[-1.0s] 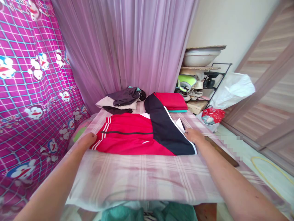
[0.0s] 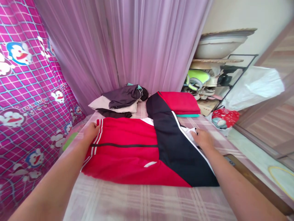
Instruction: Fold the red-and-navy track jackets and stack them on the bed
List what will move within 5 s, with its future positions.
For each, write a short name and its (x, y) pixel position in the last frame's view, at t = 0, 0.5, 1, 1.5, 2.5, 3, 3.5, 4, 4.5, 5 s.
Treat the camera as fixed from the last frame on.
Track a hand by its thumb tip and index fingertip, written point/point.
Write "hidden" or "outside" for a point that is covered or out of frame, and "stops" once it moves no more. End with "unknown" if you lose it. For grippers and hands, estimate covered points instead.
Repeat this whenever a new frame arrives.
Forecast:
right hand: (191, 131)/(193, 133) (187, 136)/(185, 130) (186, 146)/(188, 141) (196, 146)/(195, 142) (160, 164)/(157, 154) (183, 160)/(181, 149) (218, 160)/(212, 156) (205, 161)/(207, 153) (204, 163)/(205, 159) (204, 164)/(203, 160)

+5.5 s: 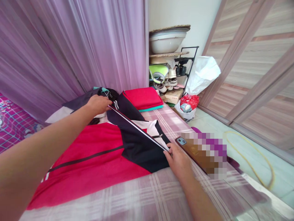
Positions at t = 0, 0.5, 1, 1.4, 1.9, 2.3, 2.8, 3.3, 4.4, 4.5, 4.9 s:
red-and-navy track jacket: (109, 153) (112, 151) (108, 151) (113, 148) (115, 147) (117, 148) (116, 149) (118, 149) (118, 148) (119, 148) (116, 150)
left hand: (110, 108)/(111, 106) (124, 106)/(123, 98) (133, 167)/(134, 155) (134, 166)/(135, 153) (115, 175)/(119, 160) (64, 186)/(68, 173) (33, 194)/(42, 189) (34, 197)/(39, 194) (34, 198)/(35, 202) (30, 197)/(32, 201) (38, 193)/(44, 189)
right hand: (166, 151)/(165, 146) (166, 149)/(166, 143) (137, 151)/(133, 144) (141, 141)/(142, 135) (140, 144)/(141, 137) (141, 144)/(141, 137) (142, 145)/(142, 138) stops

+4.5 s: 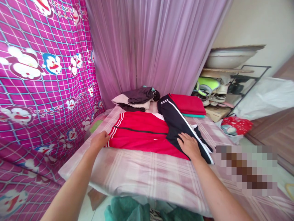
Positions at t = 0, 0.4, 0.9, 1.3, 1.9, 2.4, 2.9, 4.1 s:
smartphone in a brown case: (242, 169) (242, 169) (242, 169) (242, 169) (242, 169) (242, 169) (242, 169) (238, 162)
left hand: (107, 136)/(106, 139) (114, 135)/(113, 136) (112, 133)/(111, 135) (114, 129)/(111, 130) (116, 128)/(110, 126) (112, 129)/(112, 127) (137, 142)/(138, 134) (137, 142)/(137, 134)
right hand: (178, 138)/(177, 135) (178, 138)/(177, 135) (178, 138)/(177, 135) (178, 138)/(177, 135) (160, 140)/(157, 132) (161, 145)/(160, 135) (162, 145)/(162, 135) (224, 156)/(224, 152)

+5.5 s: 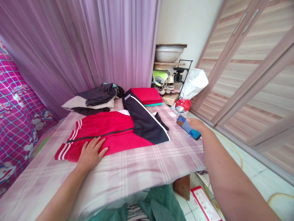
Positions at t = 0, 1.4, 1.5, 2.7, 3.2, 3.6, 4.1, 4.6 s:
left hand: (106, 148)/(105, 139) (107, 149)/(106, 139) (107, 149)/(106, 139) (70, 151)/(66, 158) (73, 148)/(67, 154) (72, 139)/(67, 144) (69, 146)/(61, 149) (101, 147)/(101, 138)

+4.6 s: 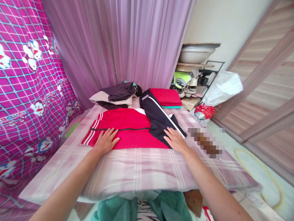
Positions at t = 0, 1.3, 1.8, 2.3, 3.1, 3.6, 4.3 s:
left hand: (118, 138)/(118, 131) (116, 138)/(117, 131) (120, 131)/(118, 130) (148, 108)/(151, 106) (136, 101)/(136, 103) (108, 125)/(110, 125) (105, 138)/(109, 138)
right hand: (164, 136)/(162, 130) (163, 135)/(162, 128) (161, 132)/(159, 128) (175, 133)/(175, 129) (177, 136)/(173, 135) (179, 139)/(173, 137) (181, 139)/(178, 139)

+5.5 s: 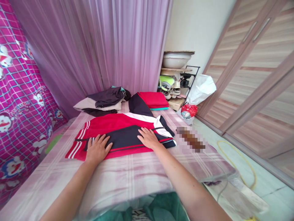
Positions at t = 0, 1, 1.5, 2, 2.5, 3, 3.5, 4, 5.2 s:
red-and-navy track jacket: (126, 134) (125, 134) (125, 135) (126, 133) (128, 135) (127, 135) (128, 135) (127, 135) (130, 140)
left hand: (111, 143)/(111, 137) (110, 143)/(109, 137) (111, 143)/(109, 137) (111, 143)/(109, 137) (112, 144)/(110, 136) (101, 143)/(100, 136) (118, 144)/(117, 136) (118, 145)/(117, 137) (97, 122)/(97, 118)
right hand: (138, 136)/(138, 130) (172, 131)/(170, 132) (169, 130)/(169, 132) (156, 127)/(155, 125) (139, 141)/(138, 134) (148, 140)/(147, 134) (148, 140)/(147, 134) (136, 139)/(135, 131) (147, 114)/(149, 111)

